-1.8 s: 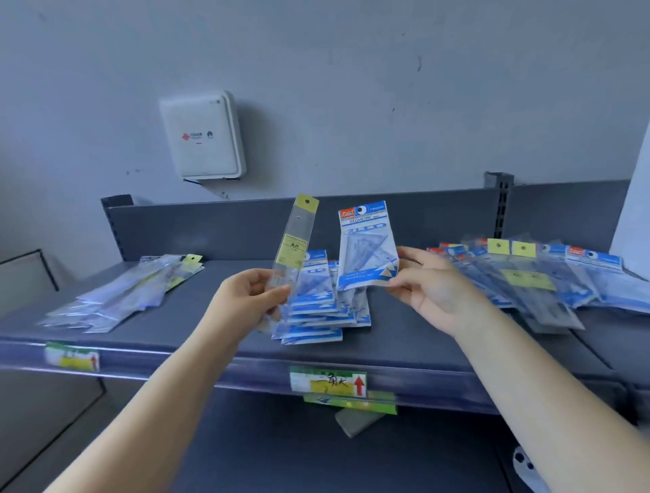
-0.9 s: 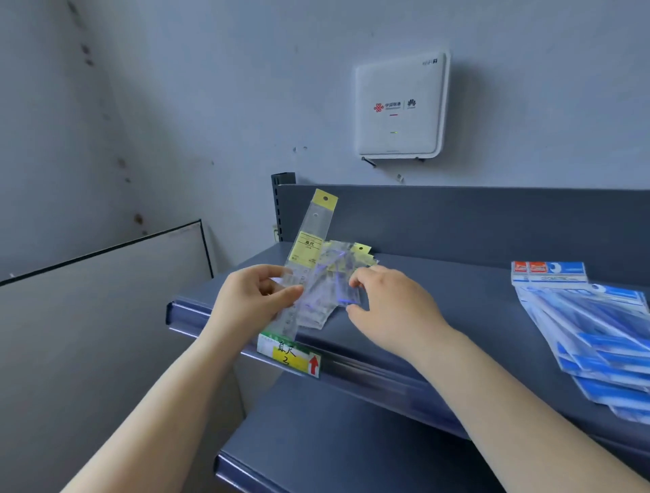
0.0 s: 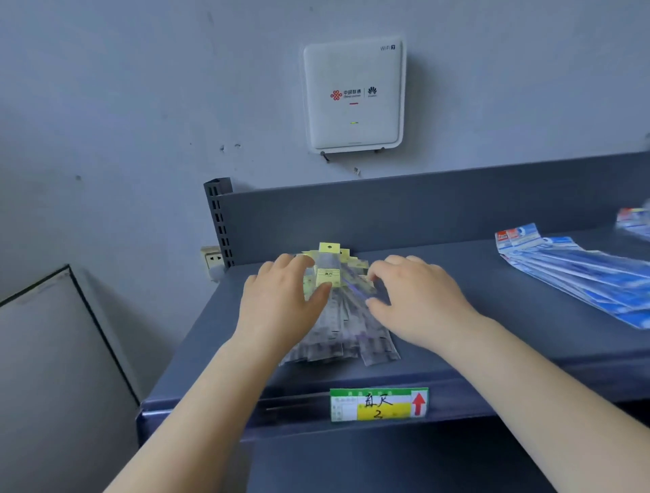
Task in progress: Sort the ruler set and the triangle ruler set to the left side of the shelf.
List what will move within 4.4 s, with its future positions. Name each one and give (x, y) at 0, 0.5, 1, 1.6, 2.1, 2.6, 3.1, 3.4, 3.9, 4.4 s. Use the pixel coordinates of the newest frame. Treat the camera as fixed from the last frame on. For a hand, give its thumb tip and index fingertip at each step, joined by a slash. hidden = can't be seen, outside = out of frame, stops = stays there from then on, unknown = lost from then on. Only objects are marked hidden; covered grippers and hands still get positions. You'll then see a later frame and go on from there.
left hand: (328, 273)/(312, 253) (497, 272)/(470, 251) outside outside outside outside outside outside outside outside
right hand: (361, 283)/(363, 269) (542, 277)/(535, 255) outside outside outside outside outside outside outside outside

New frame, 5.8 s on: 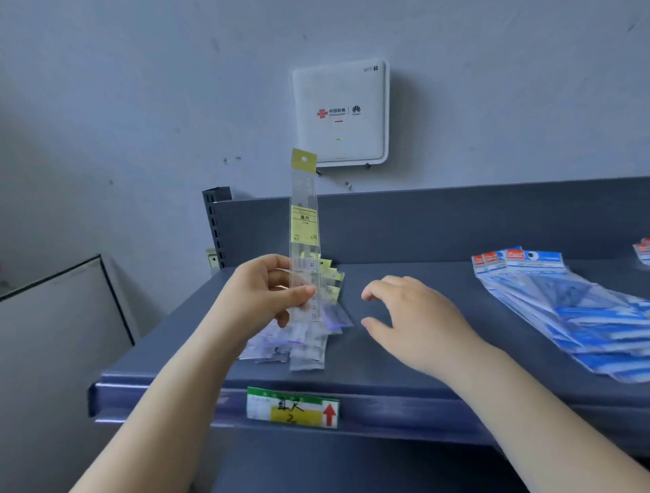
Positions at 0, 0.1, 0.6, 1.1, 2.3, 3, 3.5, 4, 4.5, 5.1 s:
clear ruler with yellow label: (305, 239) (283, 237) (271, 291) stops
left hand: (312, 288)/(302, 271) (284, 286)/(276, 269) (247, 282)/(246, 263) (372, 288)/(365, 262) outside outside outside outside outside outside
right hand: (358, 304)/(356, 284) (330, 299)/(331, 284) (290, 302)/(299, 291) (410, 300)/(418, 282) outside outside outside outside outside outside

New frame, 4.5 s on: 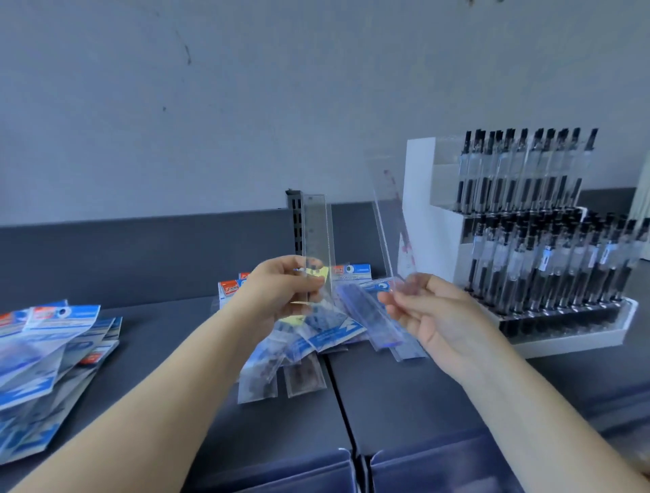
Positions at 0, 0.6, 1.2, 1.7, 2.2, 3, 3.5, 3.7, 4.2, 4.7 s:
clear ruler in plastic sleeve: (318, 249) outside hidden outside outside hidden hidden hidden hidden hidden
pinkish clear ruler in sleeve: (391, 224) (124, 251) outside outside outside hidden hidden hidden hidden hidden
left hand: (322, 285)/(323, 271) outside unknown
right hand: (391, 297)/(398, 283) (88, 324)/(44, 327) outside outside outside outside outside outside (282, 414)/(308, 370) (387, 356)/(403, 325)

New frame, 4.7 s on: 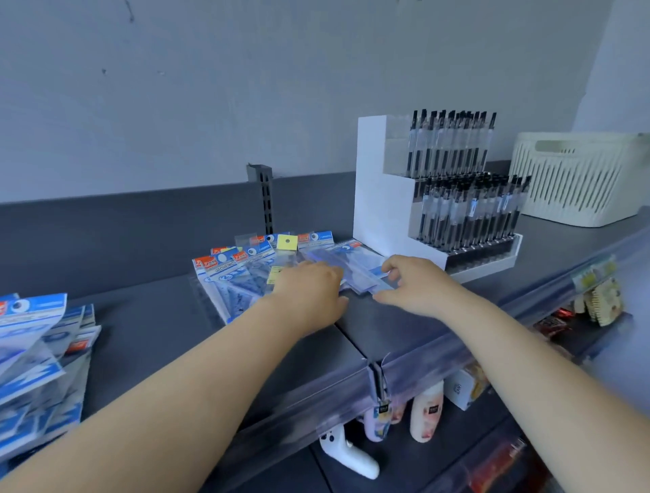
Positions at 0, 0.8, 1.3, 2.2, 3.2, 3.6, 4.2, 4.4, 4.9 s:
clear ruler with blue markings: (361, 266) (357, 216) (384, 205) (370, 221) hidden hidden hidden hidden hidden
purple-tinted ruler in sleeve: (340, 266) (340, 266) (351, 281) (318, 218) hidden hidden hidden hidden hidden
left hand: (344, 289)/(337, 273) (371, 309)/(361, 297) (370, 296)/(335, 294) (311, 281)/(314, 262) unknown
right hand: (372, 294)/(378, 271) (391, 259)/(392, 254) (385, 258)/(388, 245) (379, 282)/(377, 265) unknown

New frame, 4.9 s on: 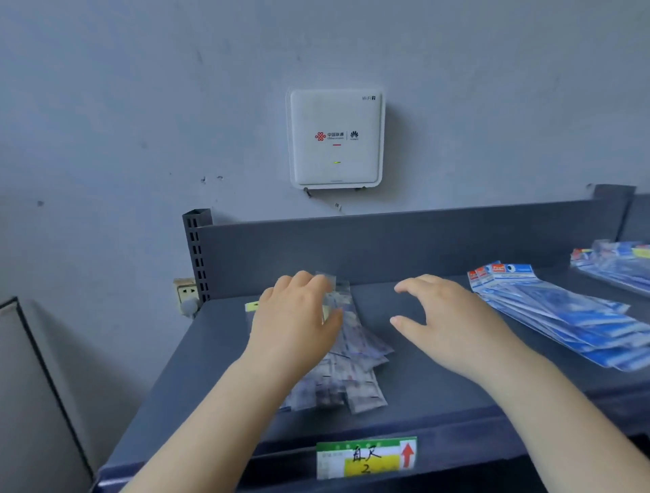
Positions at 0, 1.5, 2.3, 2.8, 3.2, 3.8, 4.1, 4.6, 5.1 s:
left hand: (341, 292)/(334, 271) outside outside outside outside outside outside outside outside
right hand: (389, 304)/(388, 274) outside outside outside outside outside outside outside outside

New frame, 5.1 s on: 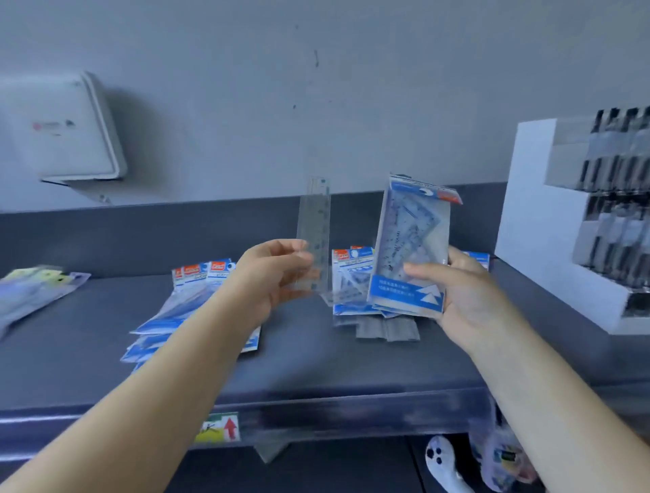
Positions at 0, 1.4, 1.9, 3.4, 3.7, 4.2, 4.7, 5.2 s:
blue triangle ruler pack with bent header: (413, 247) (221, 292) stops
clear patterned ruler in sleeve: (314, 239) outside outside hidden hidden hidden hidden hidden
blue triangle ruler pack: (404, 274) (404, 274) (404, 274) (404, 274) (404, 274) (401, 276) (480, 299) (534, 276)
left hand: (310, 261)/(311, 248) outside outside (399, 335)/(397, 301) (429, 314)/(424, 292) (414, 266)/(396, 283) (498, 286)/(487, 300) (470, 293)/(464, 279)
right hand: (396, 269)/(401, 248) outside outside (448, 346)/(458, 323) (464, 301)/(467, 287) (473, 320)/(470, 295) (469, 274)/(470, 283) (546, 279)/(537, 264)

